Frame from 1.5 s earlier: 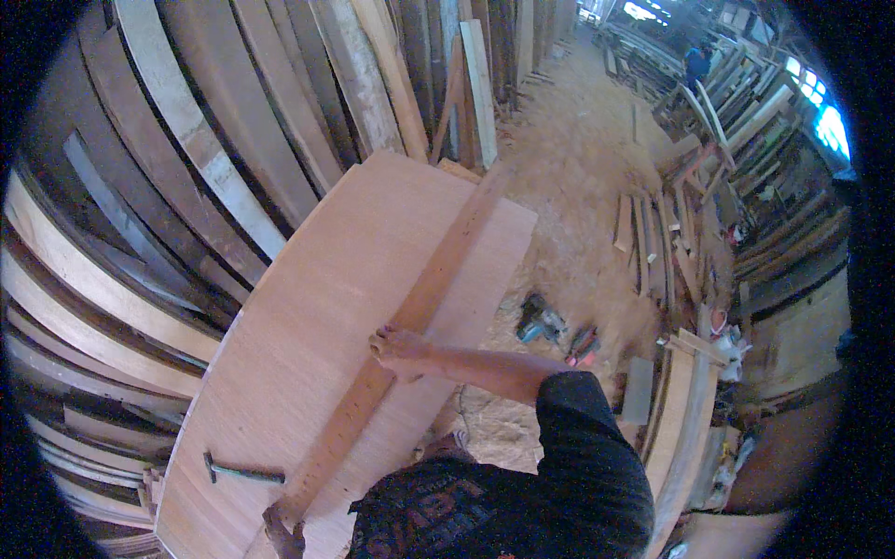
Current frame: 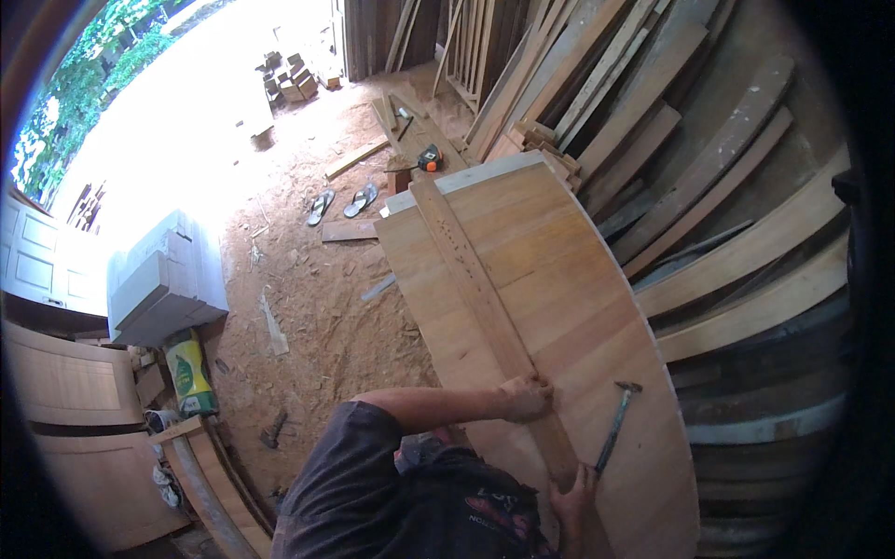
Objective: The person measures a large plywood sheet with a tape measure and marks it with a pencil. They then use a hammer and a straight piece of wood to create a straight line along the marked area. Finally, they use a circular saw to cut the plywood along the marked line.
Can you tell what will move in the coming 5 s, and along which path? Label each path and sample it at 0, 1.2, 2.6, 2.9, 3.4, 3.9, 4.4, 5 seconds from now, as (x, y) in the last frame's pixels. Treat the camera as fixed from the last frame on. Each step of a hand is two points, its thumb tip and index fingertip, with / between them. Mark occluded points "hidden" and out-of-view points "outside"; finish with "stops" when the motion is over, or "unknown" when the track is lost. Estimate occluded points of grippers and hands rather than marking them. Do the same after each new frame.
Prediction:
hammer with green handle: (617, 422) (617, 422) (617, 422) (617, 422) (617, 422) (617, 422) (621, 413) (612, 394)
long straight wooden strip: (510, 356) (518, 354) (525, 357) (525, 358) (523, 360) (518, 362) (564, 481) (562, 474)
left hand: (533, 414)/(542, 407) (541, 417)/(550, 411) (549, 422)/(557, 417) (546, 421)/(557, 413) (543, 424)/(554, 416) (544, 424)/(554, 414) (490, 381)/(523, 376) (491, 378)/(526, 355)
right hand: (553, 484)/(584, 463) (560, 488)/(586, 470) (563, 492)/(590, 471) (564, 491)/(592, 471) (560, 488)/(585, 473) (555, 491)/(586, 470) (555, 455)/(590, 445) (586, 405)/(592, 403)

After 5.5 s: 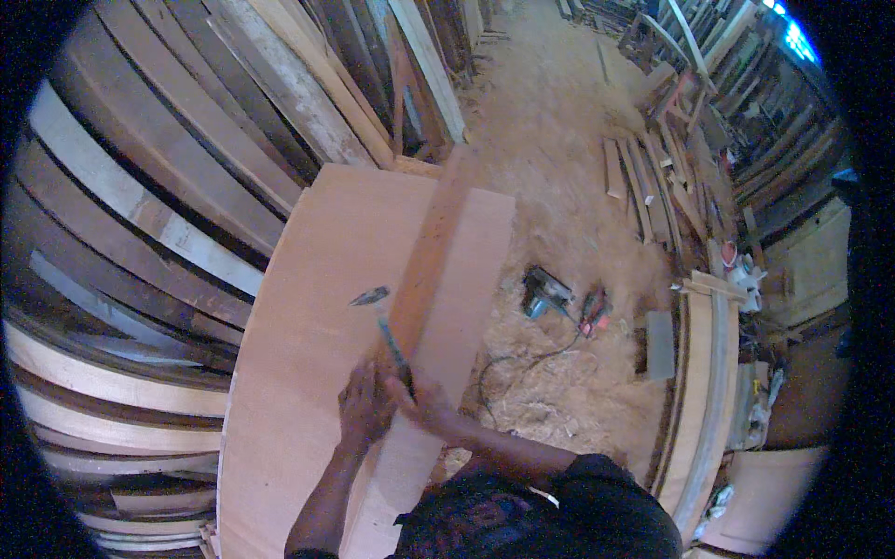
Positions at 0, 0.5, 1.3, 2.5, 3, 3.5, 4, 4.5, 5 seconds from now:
hammer with green handle: (389, 338) (411, 291) (465, 288) (471, 251) (454, 313) (459, 352) (386, 432) (273, 521) (305, 547)
long straight wooden strip: (387, 363) (395, 350) (399, 354) (413, 346) (414, 336) (404, 378) (355, 496) stops
left hand: (392, 403)/(370, 369) (409, 384)/(386, 348) (414, 381)/(389, 347) (418, 376)/(395, 339) (418, 375)/(395, 335) (406, 408)/(376, 376) (344, 535)/(308, 528) outside outside
right hand: (388, 390)/(394, 381) (410, 331)/(408, 334) (453, 312)/(451, 319) (484, 283)/(493, 282) (471, 346)/(475, 342) (479, 382)/(480, 367) (427, 440)/(426, 420) (316, 528)/(311, 514) (335, 543)/(329, 530)

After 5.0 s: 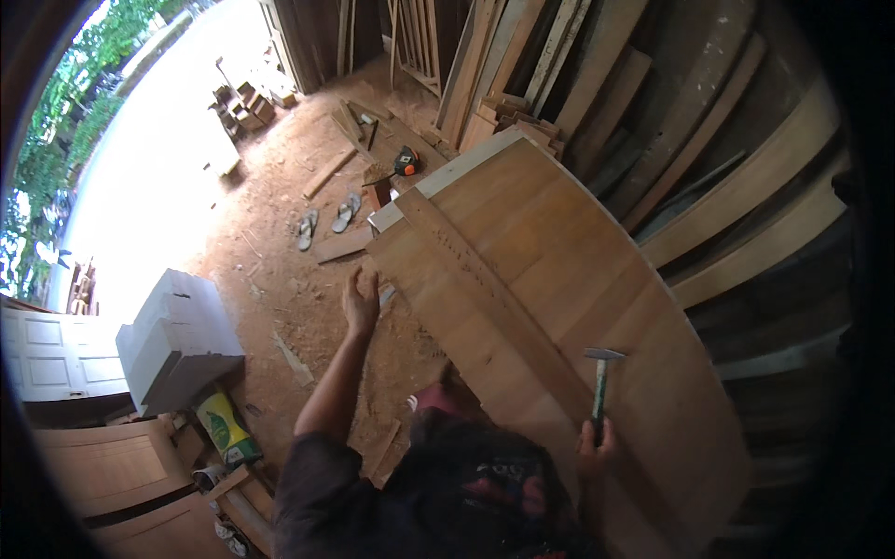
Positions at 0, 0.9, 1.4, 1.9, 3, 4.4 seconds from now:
hammer with green handle: (600, 390) (478, 295) (459, 298) (457, 296) (471, 275) (555, 449)
long straight wooden strip: (559, 375) (570, 367) (565, 368) (562, 367) (529, 343) (550, 380)
left hand: (377, 274)/(361, 269) (417, 223)/(393, 219) (416, 222)/(395, 220) (415, 222)/(395, 219) (424, 215)/(408, 216) (504, 313)/(526, 279)
right hand: (587, 424)/(594, 417) (489, 329)/(493, 304) (483, 332)/(476, 307) (477, 327)/(478, 305) (471, 306)/(482, 308) (526, 456)/(526, 462)

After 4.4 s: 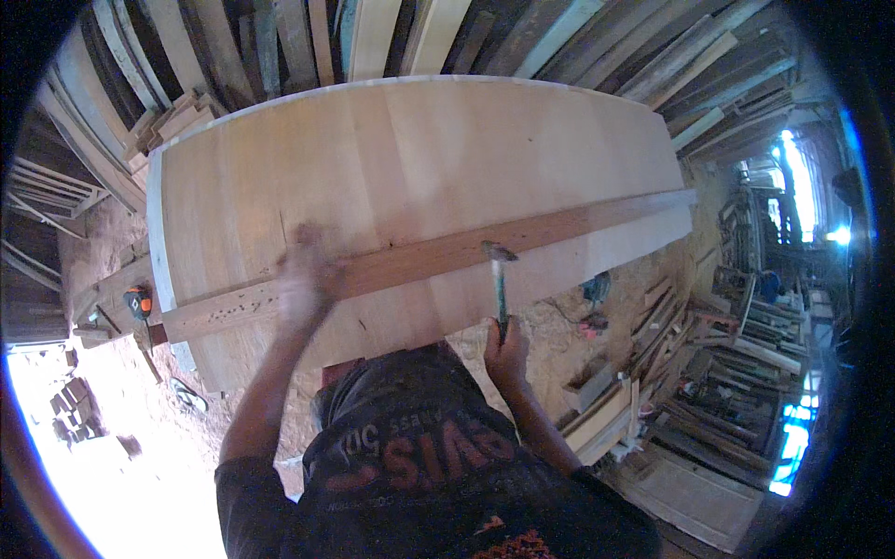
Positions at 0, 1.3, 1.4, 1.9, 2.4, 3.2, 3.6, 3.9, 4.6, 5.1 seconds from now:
hammer with green handle: (501, 291) (557, 287) (570, 287) (609, 285) (583, 268) (558, 268) (646, 237) (642, 237) (614, 249) (565, 238)
long straight wooden strip: (427, 259) (487, 241) (494, 238) (522, 230) (504, 238) (493, 247) (495, 245) (496, 244) (486, 242) (455, 230)
left hand: (331, 271)/(307, 232) (394, 261)/(381, 224) (424, 251)/(413, 215) (529, 236)/(526, 205) (516, 247)/(517, 206) (502, 255)/(501, 209) unknown
right hand: (491, 323)/(497, 324) (539, 316)/(542, 324) (552, 316)/(553, 326) (586, 312)/(581, 319) (569, 302)/(569, 307) (548, 304)/(550, 308) (624, 263)/(620, 267) (628, 264)/(626, 271) (591, 273)/(587, 282) (541, 275)/(541, 279)

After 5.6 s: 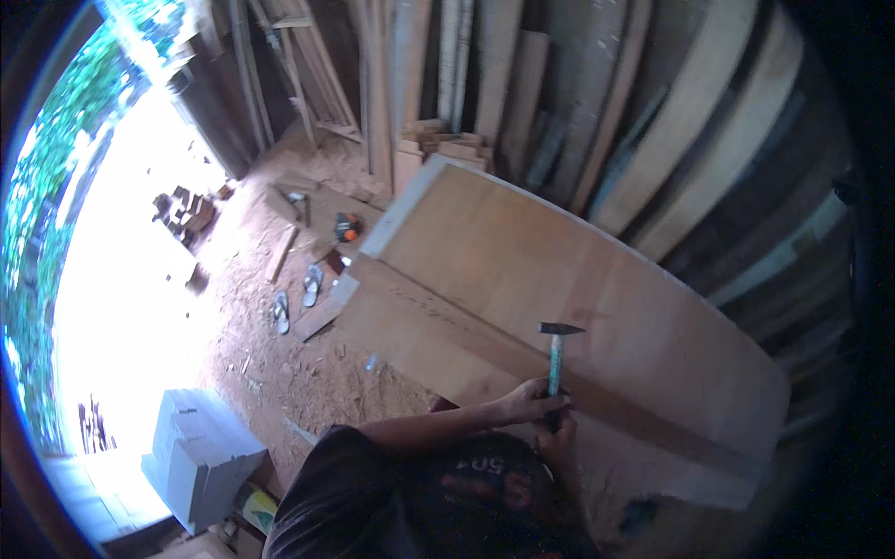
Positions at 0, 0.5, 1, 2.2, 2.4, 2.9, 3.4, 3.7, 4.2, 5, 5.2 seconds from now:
hammer with green handle: (555, 365) (316, 365) (288, 274) (311, 195) stops
left hand: (563, 399)/(566, 395) (341, 375)/(335, 374) (301, 304)/(295, 293) (378, 249)/(377, 220) (378, 240)/(372, 214) (348, 319)/(360, 329) (364, 320)/(376, 316) (392, 330)/(406, 336) (522, 445)/(518, 443) (714, 454)/(712, 450) (721, 458)/(723, 450)
right hand: (536, 420)/(541, 414) (485, 400)/(489, 397) (510, 394)/(516, 380) (504, 286)/(515, 288) (503, 291)/(513, 295) (524, 397)/(527, 401) (473, 452)/(473, 458) (462, 520)/(453, 521) (430, 489)/(424, 486) (476, 514)/(464, 512) (486, 520)/(478, 519)

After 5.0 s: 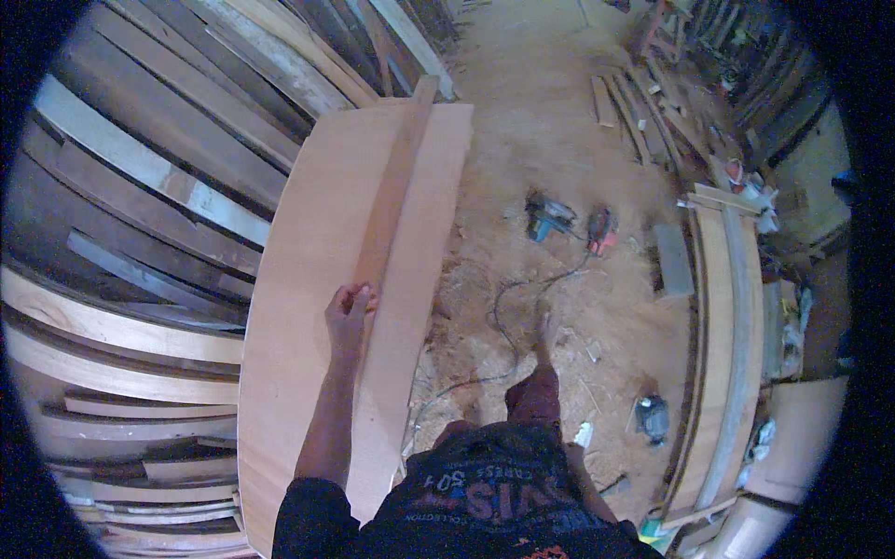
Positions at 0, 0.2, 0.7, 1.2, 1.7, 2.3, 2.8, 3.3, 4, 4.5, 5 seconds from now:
teal circular saw: (550, 218) (550, 218) (550, 218) (550, 218) (552, 237) (599, 280) hidden hidden (416, 490) (447, 537) outside
left hand: (365, 289)/(366, 284) (394, 226)/(386, 223) (431, 179)/(397, 160) (432, 170)/(390, 163) (443, 183)/(403, 165) (542, 278)/(518, 270) (514, 524)/(514, 521) (520, 540)/(521, 533) (538, 545)/(543, 537) outside outside
right hand: (558, 440)/(559, 449) (567, 423)/(569, 428) (600, 238)/(602, 246) (552, 258)/(557, 243) (548, 250)/(552, 237) (580, 284)/(580, 271) (519, 380)/(514, 360) (476, 429)/(473, 409) (436, 493)/(430, 473) (450, 540)/(453, 521) (438, 558)/(447, 545)

